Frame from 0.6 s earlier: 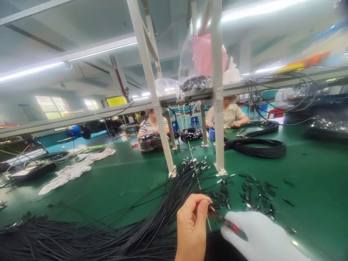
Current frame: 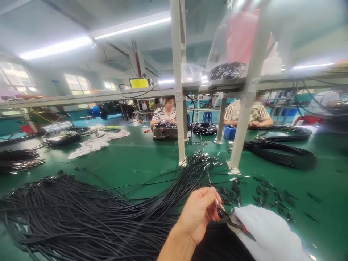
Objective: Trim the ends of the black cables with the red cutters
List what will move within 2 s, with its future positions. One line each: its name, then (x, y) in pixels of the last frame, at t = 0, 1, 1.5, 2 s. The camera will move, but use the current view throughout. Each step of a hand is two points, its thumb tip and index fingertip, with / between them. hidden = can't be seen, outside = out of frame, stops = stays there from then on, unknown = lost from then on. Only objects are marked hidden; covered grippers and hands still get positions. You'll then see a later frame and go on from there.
red-handled cutters: (234, 220) (238, 211) (248, 201) (263, 198)
black cable: (216, 200) (220, 197) (215, 196) (230, 214)
left hand: (221, 189)/(219, 204) (220, 196)/(231, 201) (218, 201)/(223, 202) (235, 219)/(239, 222)
right hand: (236, 224)/(235, 217) (240, 209)/(240, 208) (248, 200)/(245, 205) (244, 201)/(244, 208)

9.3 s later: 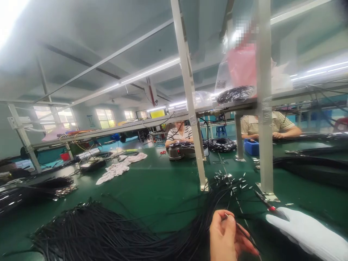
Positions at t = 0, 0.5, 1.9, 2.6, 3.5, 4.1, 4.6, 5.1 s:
red-handled cutters: hidden (279, 221) (270, 242) (277, 252) (274, 239) (274, 246) (281, 260) outside
black cable: (238, 225) (237, 224) (246, 225) (250, 227) (241, 221) (247, 228) stops
left hand: (229, 211)/(233, 218) (233, 213)/(235, 218) (249, 217)/(247, 226) (252, 219)/(249, 228) (242, 215)/(243, 227) (246, 218)/(247, 230) (248, 219)/(249, 231) (247, 220)/(248, 232)

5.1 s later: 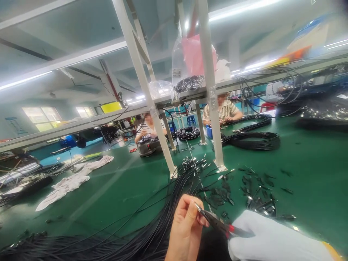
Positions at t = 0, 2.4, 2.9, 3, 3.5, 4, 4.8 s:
red-handled cutters: (223, 227) hidden (234, 182) (232, 186) (233, 185) (232, 184) (225, 192)
black cable: (196, 207) (190, 192) (199, 195) (206, 198) (226, 215) (228, 216) (229, 217)
left hand: (194, 201)/(197, 210) (189, 197)/(194, 202) (197, 197)/(203, 205) (203, 200)/(207, 209) (223, 218)/(229, 221) (230, 216)/(236, 234) (232, 222)/(242, 238)

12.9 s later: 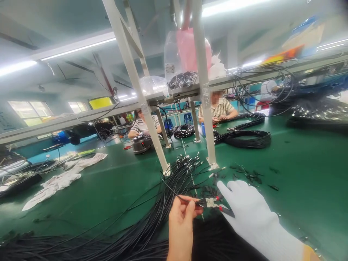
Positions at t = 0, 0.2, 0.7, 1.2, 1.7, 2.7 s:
black cable: (182, 199) (182, 199) (181, 198) (181, 202) (181, 196) (195, 200)
left hand: (195, 198)/(195, 202) (195, 197)/(195, 201) (195, 197)/(194, 200) (198, 201)/(194, 201) (191, 195)/(191, 197) (205, 207)/(205, 203)
right hand: (225, 202)/(220, 184) (225, 201)/(220, 181) (223, 204)/(223, 197) (223, 205)/(226, 204) (224, 204)/(225, 196) (224, 208)/(219, 188)

